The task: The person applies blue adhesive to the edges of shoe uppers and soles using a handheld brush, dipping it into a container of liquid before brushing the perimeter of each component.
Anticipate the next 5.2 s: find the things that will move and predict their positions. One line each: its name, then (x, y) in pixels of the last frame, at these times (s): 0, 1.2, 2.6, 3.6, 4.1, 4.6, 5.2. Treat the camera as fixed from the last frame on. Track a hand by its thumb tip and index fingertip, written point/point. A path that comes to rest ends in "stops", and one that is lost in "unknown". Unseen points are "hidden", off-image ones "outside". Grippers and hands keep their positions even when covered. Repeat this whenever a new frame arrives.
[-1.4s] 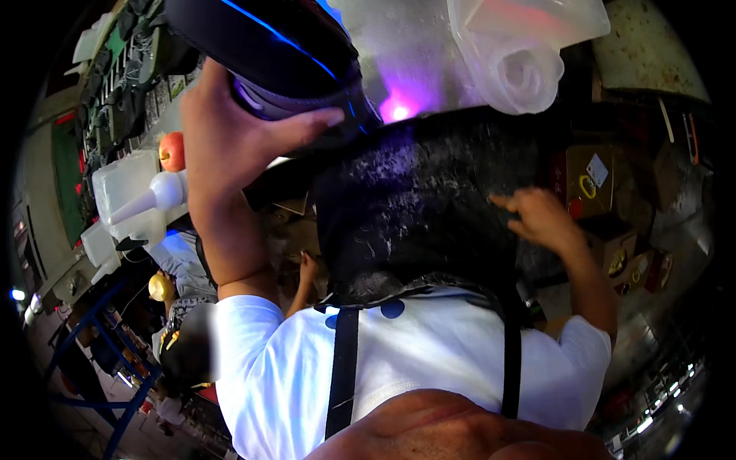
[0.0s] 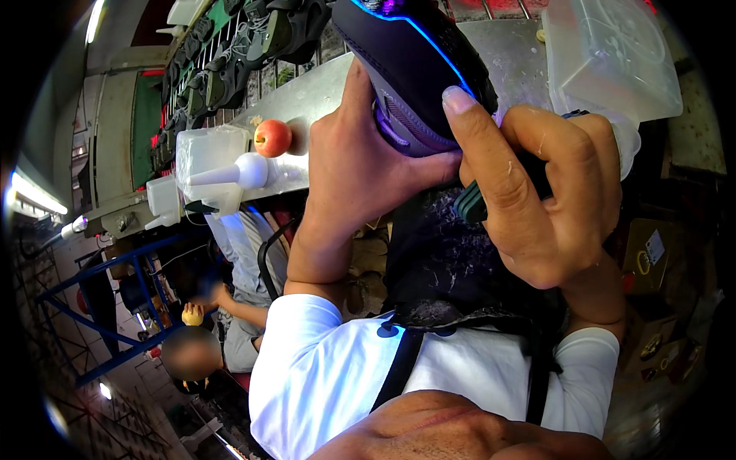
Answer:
grey and black shoe upper: (414, 71) (412, 77) (440, 89) (422, 109) (417, 116) (391, 70) (386, 66)
dark green glue brush: (500, 184) (501, 181) (626, 8) (560, 117) (527, 131) (659, 174) (628, 163)
left hand: (459, 148)/(387, 50) (462, 154)/(383, 47) (438, 139)/(430, 36) (434, 117)/(421, 29) (432, 111)/(417, 28) (425, 124)/(402, 63) (410, 128)/(366, 45)

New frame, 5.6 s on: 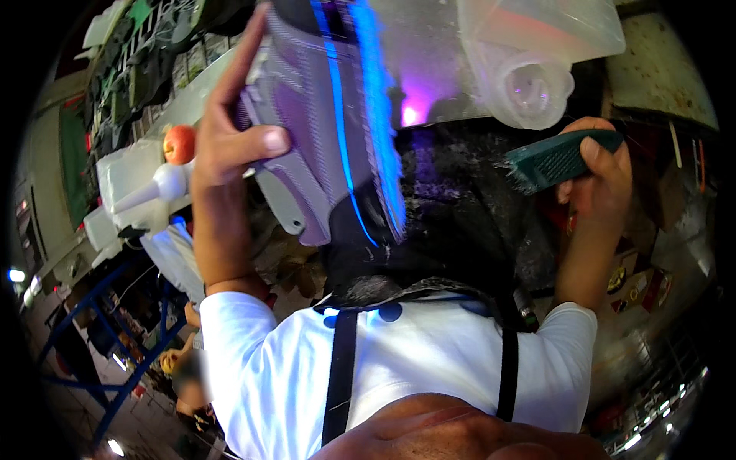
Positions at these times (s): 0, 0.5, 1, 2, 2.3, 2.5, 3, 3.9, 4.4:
grey and black shoe upper: (325, 121) (344, 160) (341, 147) (329, 180) (329, 183) (324, 189) (326, 186) (300, 105) (292, 148)
dark green glue brush: (561, 159) (481, 225) (496, 180) (463, 204) (468, 217) (472, 226) (505, 229) (573, 106) (587, 124)
left hand: (270, 134)/(251, 21) (318, 189)/(316, 41) (314, 204)/(313, 55) (318, 190)/(305, 27) (315, 159)/(292, 27) (302, 164)/(293, 28) (287, 111)/(294, 26) (225, 107)/(292, 94) (279, 174)/(350, 182)
right hand: (592, 143)/(568, 130) (506, 249)/(486, 195) (503, 201)/(498, 160) (478, 226)/(467, 180) (478, 247)/(465, 195) (484, 250)/(468, 200) (534, 268)/(499, 202) (627, 170)/(617, 90) (647, 165)/(648, 96)

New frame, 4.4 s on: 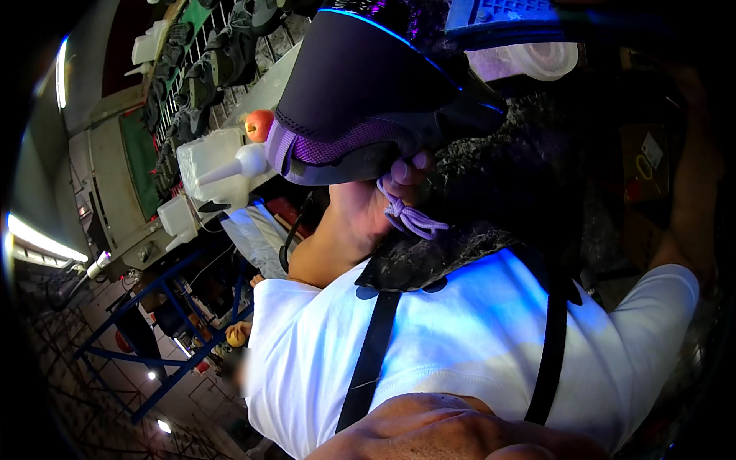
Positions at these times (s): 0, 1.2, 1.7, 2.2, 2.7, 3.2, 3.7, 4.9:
grey and black shoe upper: (370, 98) (362, 68) (362, 62) (383, 61) (380, 73) (374, 83) (259, 25) hidden
dark green glue brush: (535, 21) outside (511, 85) outside (522, 32) (500, 79) (614, 88) (648, 101)
left hand: (362, 118)/(419, 123) (355, 113)/(302, 12) (362, 135)/(324, 28) (364, 143)/(355, 41) (362, 136)/(347, 28) (361, 122)/(330, 16) (244, 76)/(191, 25) unknown
right hand: (591, 35)/outside (541, 0)/outside (517, 93)/(494, 63) outside (545, 44)/(518, 11) (512, 97)/(497, 67) (617, 116)/(610, 60) (651, 115)/(646, 103)

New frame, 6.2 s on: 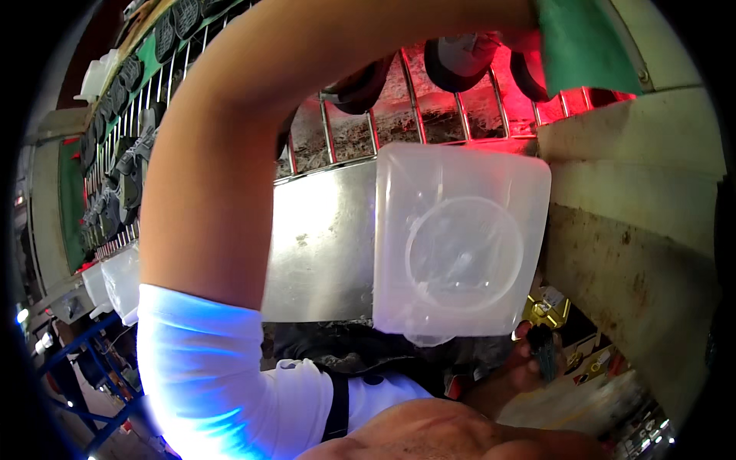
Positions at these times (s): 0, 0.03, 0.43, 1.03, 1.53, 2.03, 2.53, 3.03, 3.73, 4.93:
grey and black shoe upper: hidden hidden hidden (213, 189) (206, 305) (196, 284) (250, 348) (268, 345) (265, 343) (268, 334)
dark green glue brush: (543, 351) (540, 351) (532, 353) (489, 339) (454, 324) (455, 321) (475, 325) (315, 341) (322, 386) (330, 314)
left hand: outside outside outside (214, 114)/(131, 39) (147, 303)/(110, 248) (247, 303)/(181, 257) (271, 352)/(203, 329) (286, 341)/(250, 375) (288, 352)/(254, 388) (290, 357)/(260, 391)
right hand: (531, 363)/(551, 347) (526, 362)/(547, 347) (531, 385)/(546, 346) (503, 351)/(515, 320) (449, 326)/(463, 306) (454, 325)/(462, 305) (491, 332)/(490, 313) (330, 357)/(320, 337) (327, 392)/(319, 374) (323, 314)/(320, 299)

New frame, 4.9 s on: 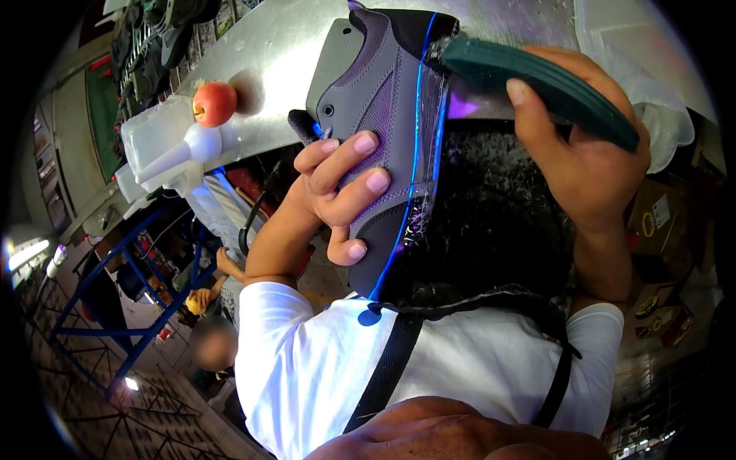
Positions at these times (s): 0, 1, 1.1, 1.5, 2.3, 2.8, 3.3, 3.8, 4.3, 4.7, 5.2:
grey and black shoe upper: (385, 144) (388, 175) (390, 181) (404, 193) (458, 222) (530, 151) (596, 46) outside outside (436, 10) (405, 33)
dark green glue brush: (538, 85) (518, 237) (517, 250) (521, 298) (541, 382) (631, 424) hidden hidden hidden (689, 97) (613, 86)
left hand: (410, 198)/(357, 255) (392, 213)/(380, 247) (389, 214)/(385, 241) (404, 211)/(411, 204) (436, 152)/(452, 159) (471, 140)/(579, 34) unknown
right hand: (521, 87)/(525, 55) (523, 253)/(519, 225) (525, 263)/(521, 234) (526, 316)/(527, 276) (547, 395)/(569, 363) (619, 437)/(662, 408) unknown

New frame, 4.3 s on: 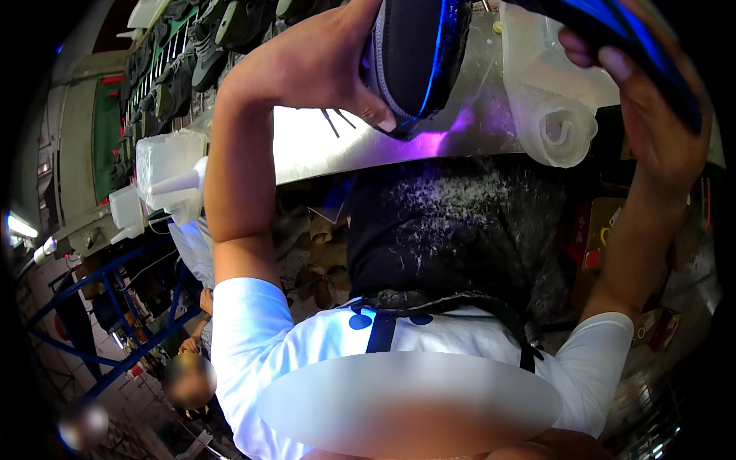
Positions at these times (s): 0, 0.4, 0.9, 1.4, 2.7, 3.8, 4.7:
grey and black shoe upper: (416, 63) (391, 83) (375, 97) (368, 97) (354, 63) (389, 163) (381, 185)
dark green glue brush: (627, 40) (539, 85) (496, 105) (469, 110) (591, 152) (536, 220) (519, 211)
left hand: (392, 117)/outside (397, 111)/outside (389, 89)/outside (387, 72)/outside (388, 125)/(312, 33) (377, 151)/(380, 38) (366, 149)/(361, 33)
right hand: (615, 82)/(604, 24) (551, 117)/(546, 69) (514, 125)/(502, 93) (477, 123)/(470, 92) (593, 150)/(597, 137) (564, 252)/(547, 195) (539, 239)/(527, 189)

